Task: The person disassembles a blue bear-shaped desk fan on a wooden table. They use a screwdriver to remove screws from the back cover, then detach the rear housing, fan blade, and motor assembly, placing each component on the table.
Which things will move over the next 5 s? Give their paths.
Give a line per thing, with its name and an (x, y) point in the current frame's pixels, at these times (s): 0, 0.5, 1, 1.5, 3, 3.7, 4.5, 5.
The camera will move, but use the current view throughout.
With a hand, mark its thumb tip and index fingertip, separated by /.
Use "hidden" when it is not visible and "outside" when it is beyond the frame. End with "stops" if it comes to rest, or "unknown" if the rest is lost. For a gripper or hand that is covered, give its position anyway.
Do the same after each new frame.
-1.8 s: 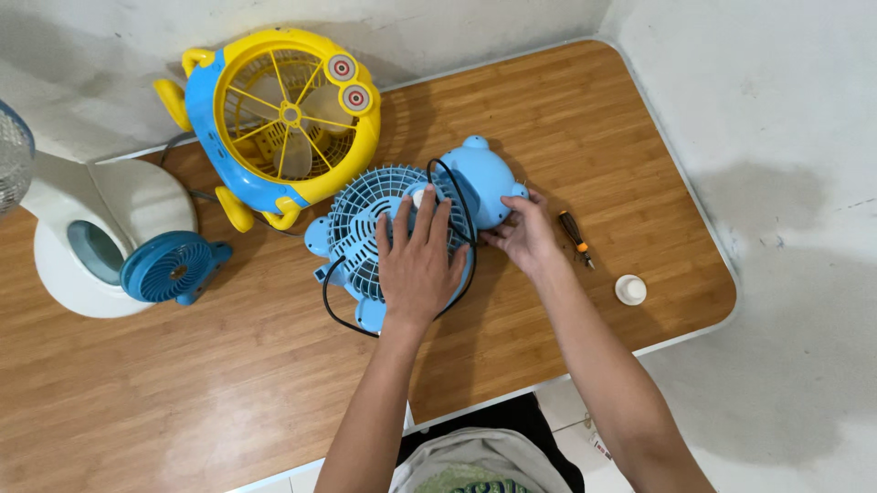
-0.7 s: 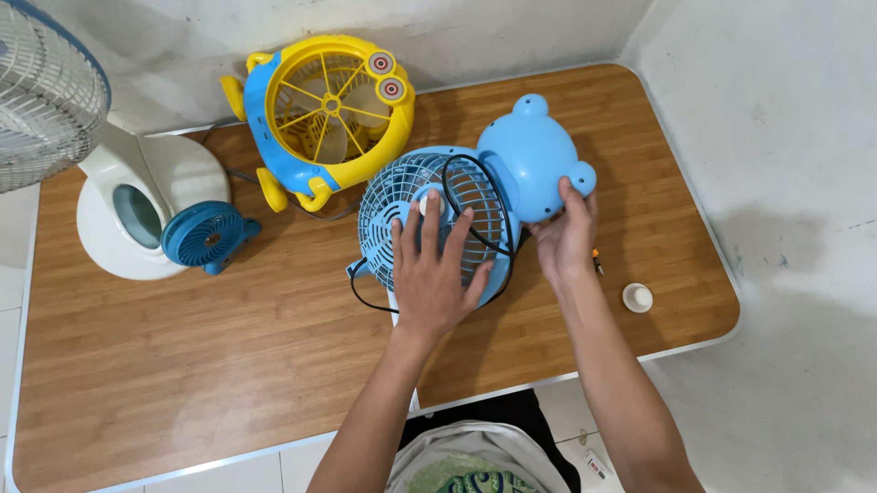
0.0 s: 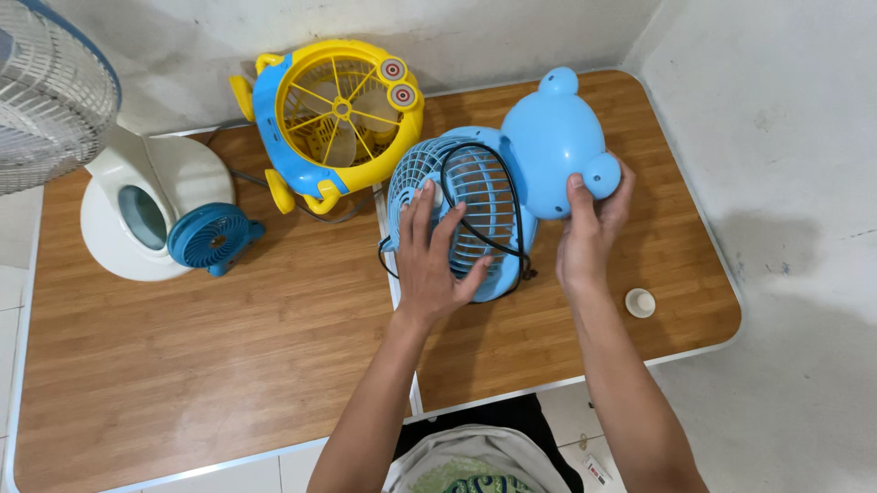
blue bear fan rear housing with grille and motor: (486, 192) (471, 190) (467, 189) (459, 179) stops
blue bear fan front cover with spokes: hidden (506, 195) (500, 194) (487, 187) (484, 188) (484, 182) stops
black power cord with plug: (486, 240) (463, 250) (463, 278) (520, 352) stops
left hand: (489, 256)/(460, 203) (445, 249)/(416, 206) (423, 226)/(407, 230) (501, 216)/(482, 140) (491, 213)/(485, 158) (482, 212)/(487, 156) (483, 216)/(483, 160) (480, 215)/(471, 161)
right hand: (575, 177)/(602, 153) (493, 184)/(544, 144) (485, 206)/(535, 132) (504, 187)/(496, 149) (487, 206)/(496, 105) (493, 203)/(489, 174) (471, 221)/(475, 152) (482, 220)/(488, 161)

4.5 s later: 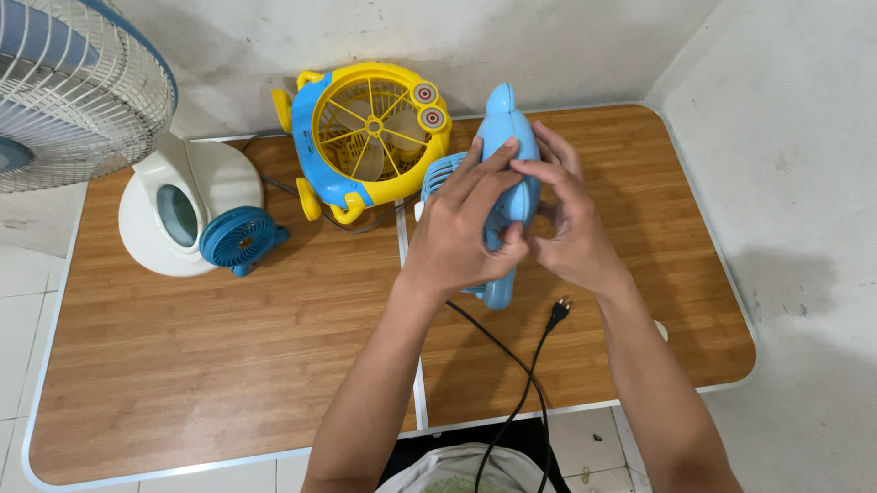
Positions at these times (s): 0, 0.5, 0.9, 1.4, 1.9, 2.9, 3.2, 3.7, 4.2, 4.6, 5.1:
blue bear fan rear housing with grille and motor: (482, 196) (480, 196) (476, 193) (477, 199) (461, 190) (467, 195) (468, 191) (478, 200) stops
blue bear fan front cover with spokes: (519, 196) (523, 193) (532, 187) (535, 195) (541, 186) (551, 193) (569, 186) (607, 177) (633, 183) (627, 177) (610, 168)
left hand: (513, 226)/(518, 173) (509, 225)/(506, 173) (514, 232)/(495, 171) (493, 251)/(445, 188) (479, 252)/(441, 190) (462, 258)/(444, 199) (469, 260)/(432, 212) (558, 251)/(570, 213) (581, 245)/(617, 202) (614, 211)/(627, 187) (614, 197)/(613, 179)
right hand: (499, 231)/(510, 165) (509, 232)/(522, 175) (519, 226)/(549, 161) (519, 240)/(567, 182) (540, 229)/(577, 184) (549, 230)/(590, 190) (571, 228)/(616, 187) (631, 207)/(649, 174) (707, 173)/(686, 155) (679, 186)/(719, 153) (629, 222)/(638, 204)

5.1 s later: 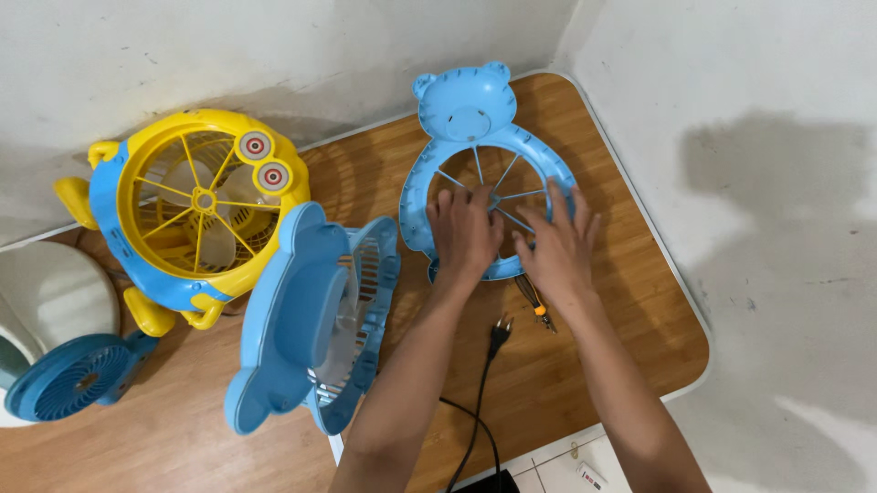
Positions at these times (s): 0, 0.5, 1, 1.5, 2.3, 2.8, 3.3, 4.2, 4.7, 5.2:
blue bear fan rear housing with grille and motor: (312, 318) (312, 318) (312, 318) (312, 318) (302, 317) (339, 308) (355, 291) (380, 251) (383, 238) (380, 241)
blue bear fan front cover with spokes: (482, 175) (511, 163) (506, 160) stops
translucent grey three-blade propeller: (338, 329) (338, 329) (338, 329) (338, 329) (325, 334) (348, 352) (364, 334) (386, 278) (388, 263) (383, 259)
left hand: (494, 213)/(487, 190) (507, 234)/(500, 192) (494, 246)/(484, 205) (395, 383)/(390, 360) (284, 421)/(267, 416) (246, 357)/(239, 345) (272, 336)/(249, 315) (304, 296)/(288, 277) (307, 282)/(296, 266) (312, 294)/(297, 276)
right hand: (518, 238)/(522, 213) (549, 211)/(545, 203) (525, 207)/(527, 190) (374, 288)/(358, 246) (365, 268)/(351, 256) (410, 271)/(404, 263) (423, 257)/(418, 251) (445, 217)/(439, 211) (460, 225)/(454, 203) (462, 295)/(484, 263)

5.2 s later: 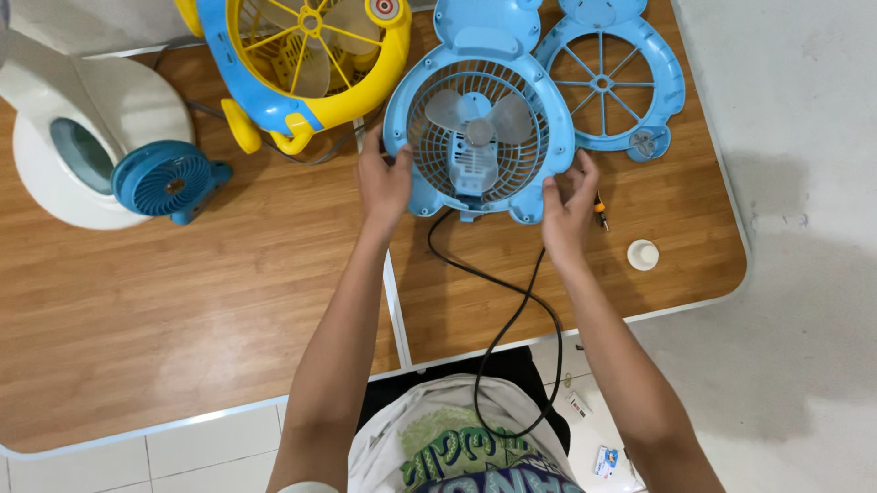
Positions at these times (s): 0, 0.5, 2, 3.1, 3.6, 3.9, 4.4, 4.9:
blue bear fan rear housing with grille and motor: (480, 112) (477, 93) stops
translucent grey three-blade propeller: (480, 131) (478, 114) stops
left hand: (405, 148)/(392, 127) (416, 154)/(391, 117) (428, 254)/(426, 248) (590, 222)/(594, 217) (588, 222)/(595, 203) (551, 232)/(562, 204) (478, 218)/(482, 210) (479, 226)/(478, 213)
right hand: (549, 184)/(580, 155) (537, 185)/(568, 148) (455, 260)/(450, 255) (607, 219)/(617, 202) (602, 222)/(612, 213) (581, 216)/(587, 212) (536, 211)/(544, 197) (516, 222)/(517, 208)

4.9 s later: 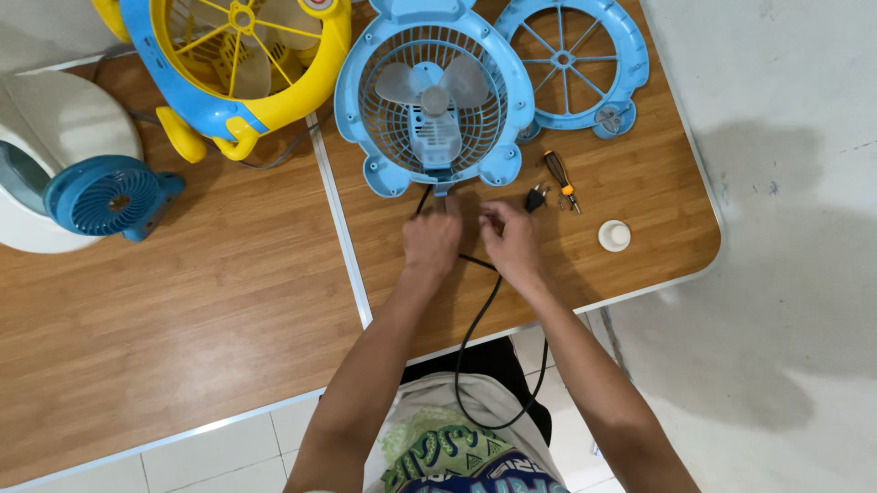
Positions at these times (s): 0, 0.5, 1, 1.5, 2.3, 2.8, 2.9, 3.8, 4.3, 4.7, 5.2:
blue bear fan rear housing with grille and motor: (432, 77) (432, 77) (432, 77) (432, 77) (432, 77) (432, 77) (432, 77) (432, 77) (432, 77) (432, 77) (437, 99)
black power cord with plug: (499, 274) (499, 274) (499, 274) (499, 274) (441, 300) (437, 282) (434, 283) (213, 323) (130, 319) stops
translucent grey three-blade propeller: (434, 100) (434, 100) (434, 100) (434, 100) (434, 100) (434, 100) (434, 100) (434, 100) (434, 100) (434, 100) (439, 123)
left hand: (448, 224)/(446, 211) (516, 221)/(518, 208) (543, 224)/(543, 196) (539, 223)/(542, 196) (447, 267)/(453, 235) (387, 268)/(398, 252) (383, 271)/(395, 247) (278, 234)/(268, 214) (286, 237)/(277, 217) (335, 192)/(309, 160) (370, 156)/(325, 111)
right hand: (484, 220)/(484, 206) (531, 215)/(524, 218) (576, 209)/(577, 200) (563, 216)/(565, 206) (462, 271)/(461, 260) (453, 281)/(432, 254) (450, 277)/(434, 256) (307, 219)/(315, 210) (297, 235)/(291, 214) (400, 180)/(396, 160) (494, 159)/(517, 98)

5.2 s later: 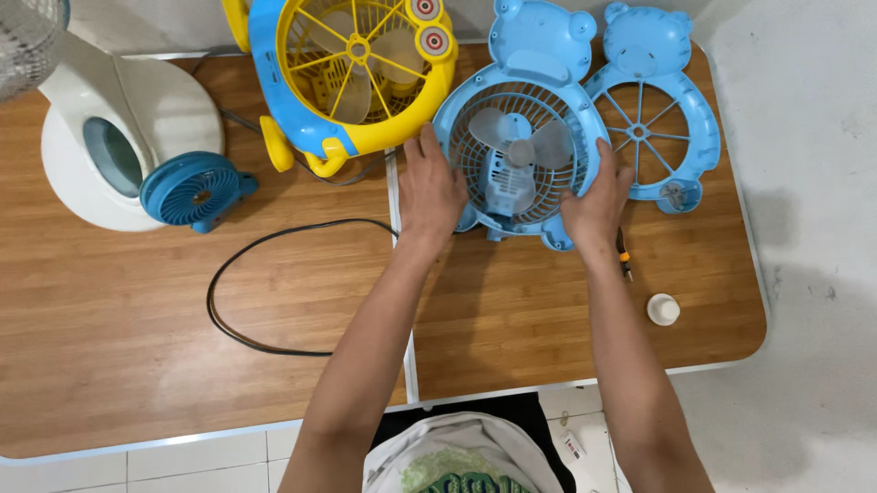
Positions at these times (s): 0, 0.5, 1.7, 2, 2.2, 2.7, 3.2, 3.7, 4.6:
blue bear fan rear housing with grille and motor: (522, 130) (519, 151) (491, 201) stops
translucent grey three-blade propeller: (519, 152) (517, 176) (488, 229) (493, 227) (489, 230) stops
left hand: (456, 173)/(425, 125) (449, 200)/(419, 148) (455, 239)/(454, 205) (486, 249)/(486, 214) (485, 254)/(471, 226) stops
right hand: (568, 194)/(604, 141) (580, 212)/(599, 161) (518, 242)/(520, 228) (500, 245)/(507, 227) (497, 249)/(502, 228) (492, 248)/(494, 227) (486, 253)/(495, 232) stops

